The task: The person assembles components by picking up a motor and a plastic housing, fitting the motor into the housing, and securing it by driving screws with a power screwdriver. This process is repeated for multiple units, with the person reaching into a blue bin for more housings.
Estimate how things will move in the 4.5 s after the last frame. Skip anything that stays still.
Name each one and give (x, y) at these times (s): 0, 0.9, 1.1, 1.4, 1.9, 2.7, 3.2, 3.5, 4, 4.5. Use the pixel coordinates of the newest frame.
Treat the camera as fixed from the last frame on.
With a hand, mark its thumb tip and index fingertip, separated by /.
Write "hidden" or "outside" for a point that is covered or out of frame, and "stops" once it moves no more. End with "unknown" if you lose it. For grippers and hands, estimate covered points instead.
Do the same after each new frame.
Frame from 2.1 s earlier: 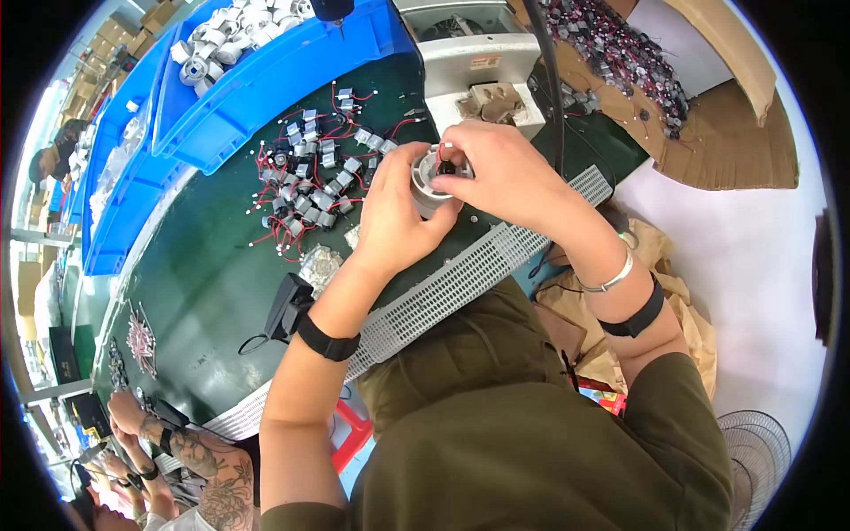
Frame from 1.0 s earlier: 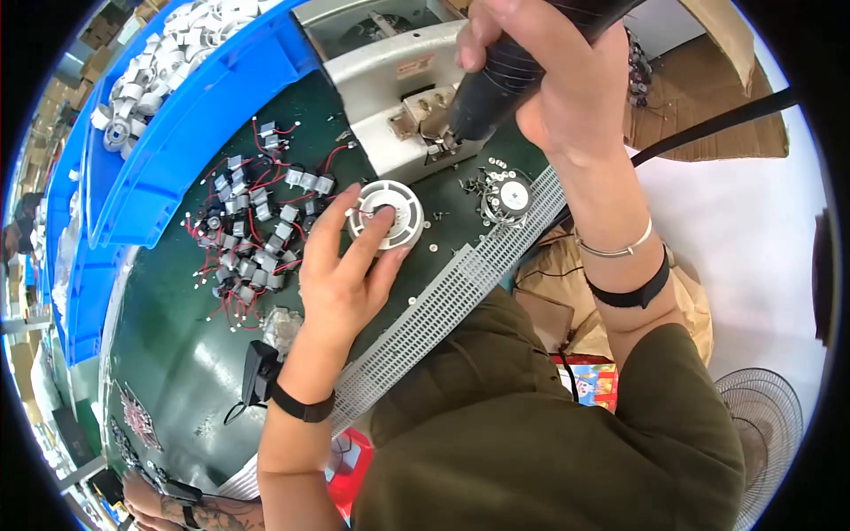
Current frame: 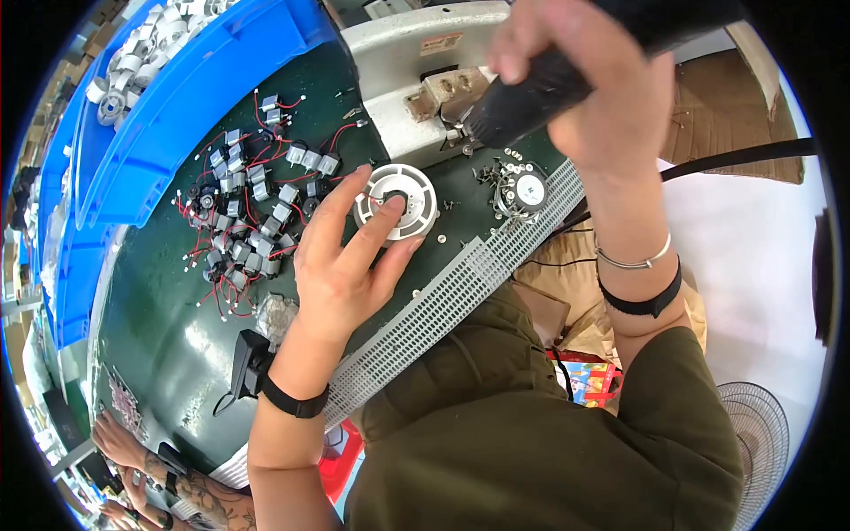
black power screwdriver: (571, 66) (490, 80) (499, 86) (527, 74) hidden hidden (508, 72) (502, 75) (524, 74) (519, 7)
round white plastic housing: (396, 203) (399, 197) (403, 197) (397, 202) (393, 191) (393, 191) (399, 197) (399, 198) (403, 198) (377, 192)
left hand: (401, 239)/(389, 201) (415, 234)/(399, 198) (417, 235)/(400, 198) (400, 227)/(381, 187) (407, 215)/(409, 202) (410, 212)/(396, 203) (415, 232)/(397, 204) (417, 232)/(399, 204) (419, 234)/(401, 202) (382, 222)/(353, 196)

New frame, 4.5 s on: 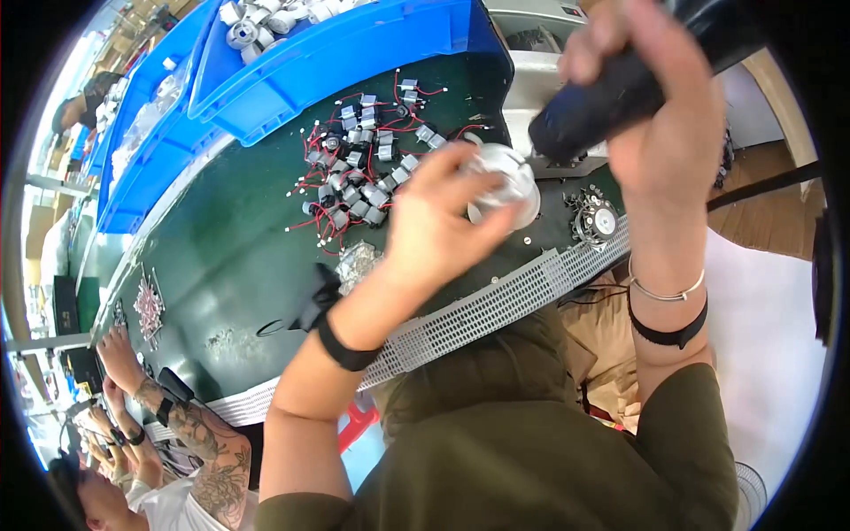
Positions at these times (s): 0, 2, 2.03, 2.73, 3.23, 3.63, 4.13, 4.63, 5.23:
black power screwdriver: (637, 77) outside outside outside outside outside outside outside (599, 43)
round white plastic housing: hidden hidden hidden hidden (516, 176) (517, 194) (511, 195) (509, 187) (511, 188)
small motor with red wires: hidden (479, 190) (482, 190) (535, 242) (557, 153) (536, 178) (516, 194) (509, 191) (505, 191)
left hand: (494, 205)/(480, 176) (384, 3)/(373, 1) (382, 1)/(374, 1) (342, 28)/(316, 13) (516, 228)/(493, 138) (519, 230)/(506, 165) (514, 234)/(501, 160) (512, 234)/(498, 156) (498, 220)/(508, 193)
right hand: (645, 33)/(622, 19) (483, 211)/(478, 170) (486, 212)/(481, 171) (535, 259)/(536, 218) (559, 173)/(568, 138) (545, 194)/(542, 156) (530, 201)/(520, 179) (549, 137)/(527, 61) unknown

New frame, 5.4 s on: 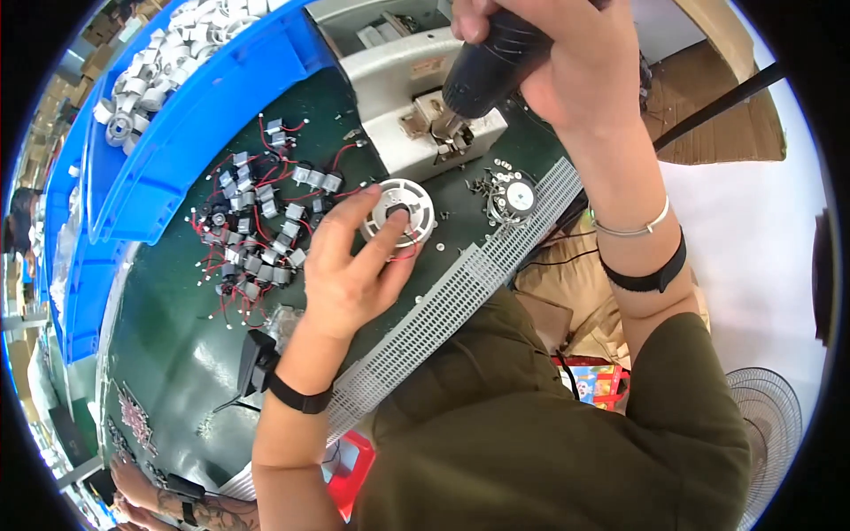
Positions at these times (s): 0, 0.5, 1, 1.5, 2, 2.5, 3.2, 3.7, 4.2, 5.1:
black power screwdriver: (511, 46) (506, 75) (553, 75) (477, 89) (491, 85) (481, 99) (377, 27) (274, 12) stops
round white plastic housing: (397, 215) (401, 220) (400, 219) (401, 222) (398, 219) (400, 220) (144, 285) (132, 342) hidden hidden
small motor with red wires: (397, 212) (398, 221) (400, 218) (409, 212) (408, 212) (410, 215) (148, 281) hidden hidden hidden
small motor with red wires: hidden hidden hidden hidden hidden hidden hidden (315, 180) (282, 186) (411, 128)
left hand: (404, 245)/(401, 216) (402, 255)/(400, 224) (417, 251)/(402, 219) (420, 247)/(410, 218) (420, 246)/(410, 216) (422, 248)/(408, 219) (167, 285)/(135, 275) (104, 216)/(85, 206) (165, 149)/(167, 123) (241, 210)/(203, 139)
right hand: outside (489, 18)/outside (517, 23)/outside (413, 33)/outside (382, 40)/outside (323, 48)/(310, 0) (307, 22)/outside (337, 220)/(330, 212) (307, 255)/(272, 179) (421, 153)/(399, 99)

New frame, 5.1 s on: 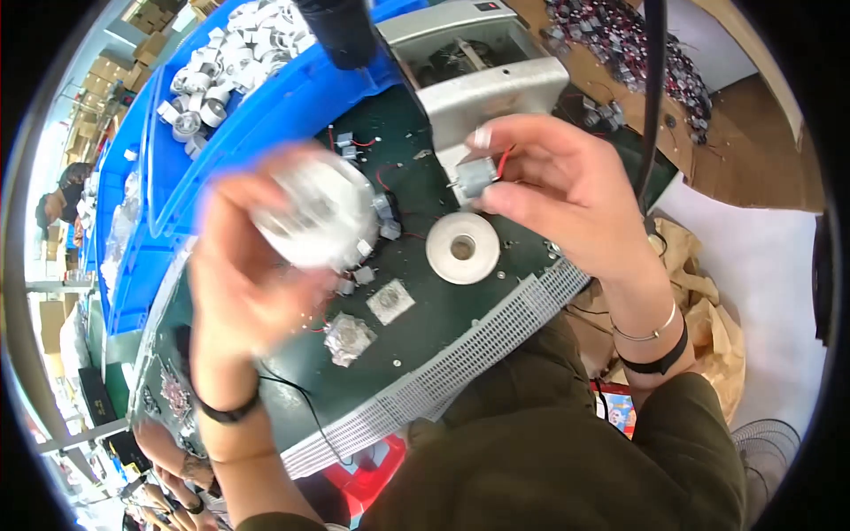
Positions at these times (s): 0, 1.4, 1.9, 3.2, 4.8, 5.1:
black power screwdriver: (337, 27) (337, 27) (381, 19) (594, 101) (575, 122) (578, 133)
round white plastic housing: (316, 212) (459, 251) (466, 251) (456, 252) (467, 243) (470, 242)
small motor with red wires: (477, 175) (462, 245) (468, 245) (455, 251) (466, 242) (465, 243)
left hand: (310, 238)/(271, 170) (455, 263)/(415, 228) (455, 271)/(436, 233) (460, 283)/(450, 251) (473, 270)/(465, 249) (476, 275)/(467, 251)
right hand: (486, 202)/(466, 144) (426, 167)/(413, 77) unknown

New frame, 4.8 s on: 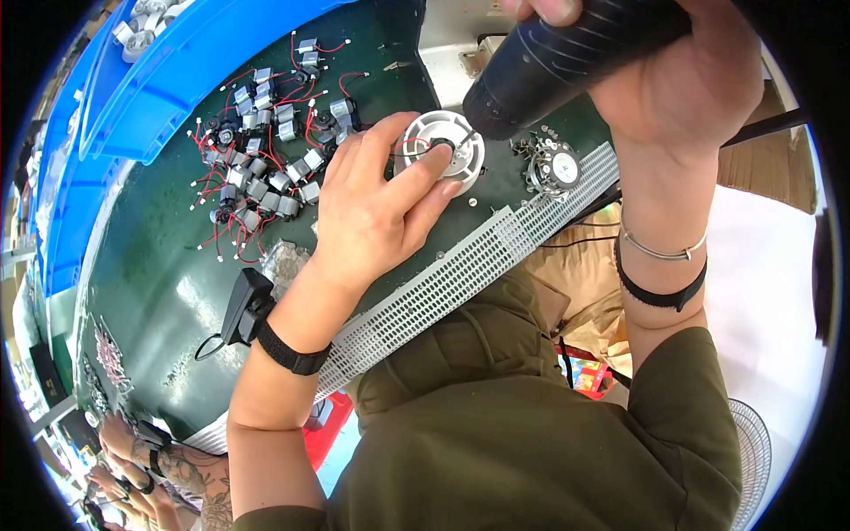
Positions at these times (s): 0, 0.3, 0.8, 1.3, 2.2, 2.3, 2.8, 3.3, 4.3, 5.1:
black power screwdriver: (578, 50) (576, 61) (585, 17) outside outside outside outside outside (591, 12) (629, 55)
round white plastic housing: (441, 153) (443, 154) (433, 159) (107, 269) (67, 258) (67, 258) hidden hidden hidden hidden
round white plastic housing: hidden hidden hidden hidden (150, 73) (142, 55) (434, 154) (439, 160) (435, 155) (441, 159)
small motor with red wires: hidden hidden hidden (338, 112) (332, 100) (360, 95) (476, 77) (443, 152) (434, 152) (441, 157)
left hand: (446, 183)/(441, 155) (449, 190)/(443, 158) (444, 190)/(422, 151) (120, 262)/(91, 264) (139, 88)/(145, 72) (130, 72)/(130, 53) (433, 198)/(431, 118) (456, 192)/(433, 121) (439, 194)/(442, 156) (436, 199)/(440, 160)

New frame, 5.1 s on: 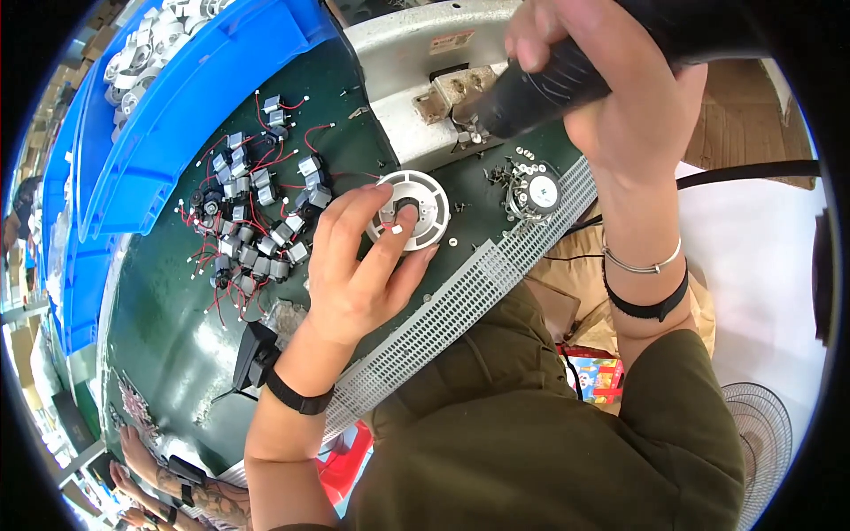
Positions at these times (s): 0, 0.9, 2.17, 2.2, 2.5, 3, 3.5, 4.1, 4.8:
black power screwdriver: (584, 64) (614, 132) (597, 143) (597, 142) (577, 74) (527, 71) (521, 82) (503, 25) outside
round white plastic housing: (408, 211) (402, 203) (402, 203) (402, 203) (405, 207) (406, 202) (406, 203) (409, 207) (136, 331)
left hand: (414, 246)/(406, 213) (440, 262)/(430, 232) (427, 253)/(397, 257) (432, 253)/(399, 253) (433, 249)/(408, 219) (422, 239)/(411, 214) (420, 238)/(409, 213) (424, 236)/(397, 207) (106, 302)/(77, 307)

